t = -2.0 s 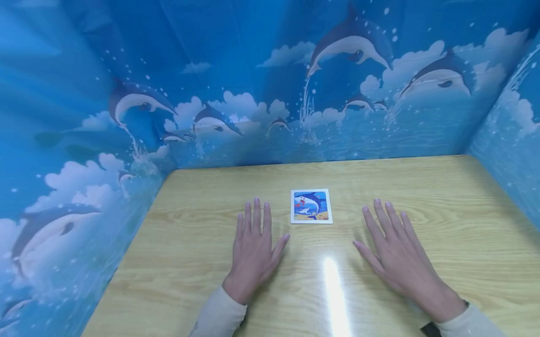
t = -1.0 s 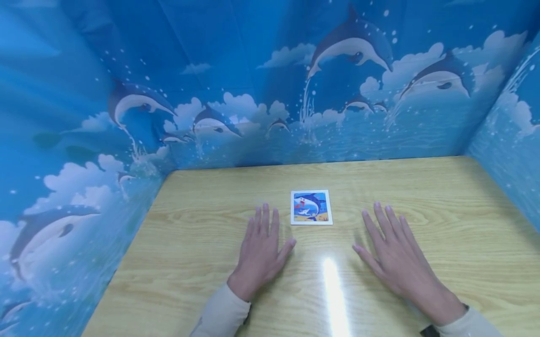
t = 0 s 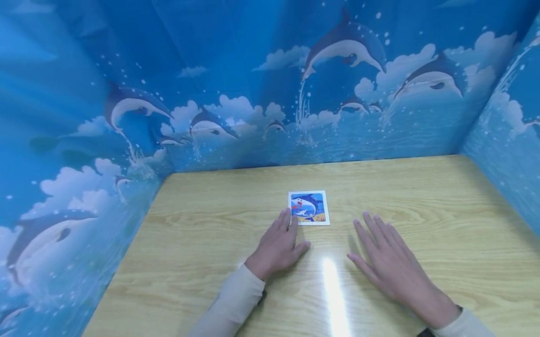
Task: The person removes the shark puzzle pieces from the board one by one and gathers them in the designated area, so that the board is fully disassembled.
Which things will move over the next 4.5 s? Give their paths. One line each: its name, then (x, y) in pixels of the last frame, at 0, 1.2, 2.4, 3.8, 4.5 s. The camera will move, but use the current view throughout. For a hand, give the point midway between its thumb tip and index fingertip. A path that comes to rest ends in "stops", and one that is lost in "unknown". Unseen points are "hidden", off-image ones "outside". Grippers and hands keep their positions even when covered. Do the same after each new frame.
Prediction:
white shark puzzle board: (309, 208) (308, 212) (312, 226) stops
blue and white puzzle piece: (297, 199) (296, 203) (299, 216) stops
red and blue puzzle piece: (298, 208) (297, 212) (300, 226) stops
left hand: (301, 230) (305, 238) (308, 253) (302, 243) (287, 218)
right hand: (353, 239) (347, 239) (318, 238) (305, 235) (306, 235)

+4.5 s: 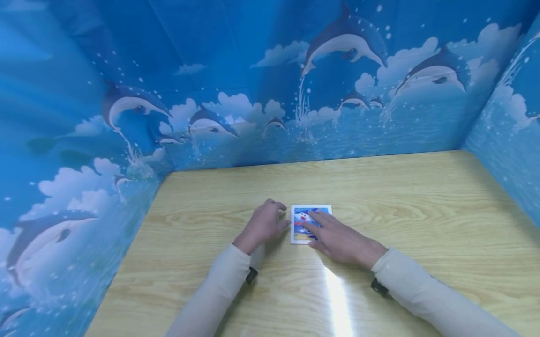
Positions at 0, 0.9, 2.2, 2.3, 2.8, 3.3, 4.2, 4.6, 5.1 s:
left hand: (287, 216) (295, 215) (298, 215) (297, 215) (297, 215) (297, 215) (297, 212) (297, 209) (296, 207)

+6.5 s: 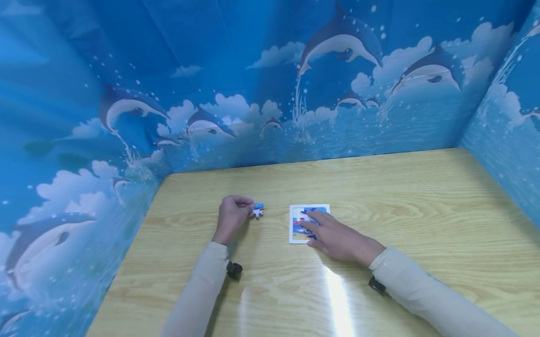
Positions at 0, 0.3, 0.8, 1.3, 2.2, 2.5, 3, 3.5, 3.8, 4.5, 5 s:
left hand: (253, 205) (249, 207) (246, 210) (245, 210) (265, 206) (279, 210) (293, 219) stops

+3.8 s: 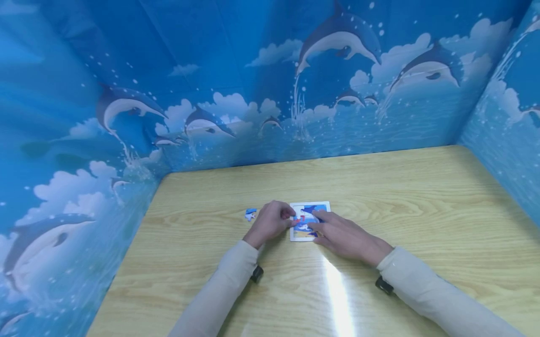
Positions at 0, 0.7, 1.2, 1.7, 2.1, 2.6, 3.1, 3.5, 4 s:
red and blue puzzle piece: (300, 222) (301, 221) (300, 221) (300, 221) (300, 220) (293, 221) (282, 224) (272, 226) (261, 227)
left hand: (296, 220) (295, 220) (296, 219) (295, 217) (294, 216) (287, 214) (276, 219) (265, 219) (254, 221)

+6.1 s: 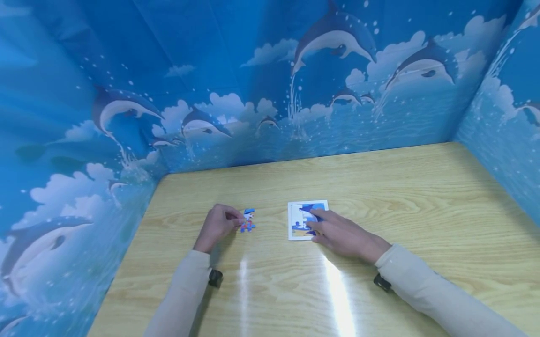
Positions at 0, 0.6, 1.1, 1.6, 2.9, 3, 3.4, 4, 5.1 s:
left hand: (242, 221) (243, 222) (249, 220) (267, 221) (295, 230) (295, 231) (295, 231) (294, 230) (292, 227)

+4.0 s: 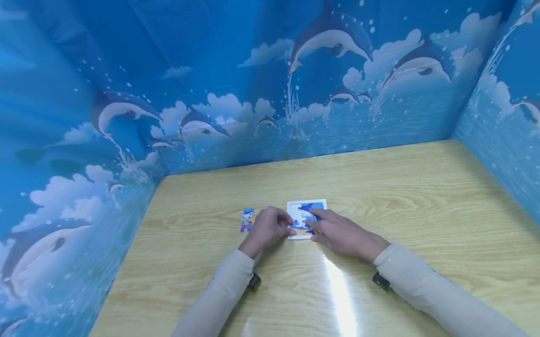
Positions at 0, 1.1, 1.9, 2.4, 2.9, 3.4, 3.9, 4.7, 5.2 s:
yellow and blue puzzle piece: (299, 230) (297, 229) (271, 230) (258, 232) (249, 235) stops
left hand: (293, 229) (291, 226) (265, 226) (252, 229) (242, 231) (238, 235) stops

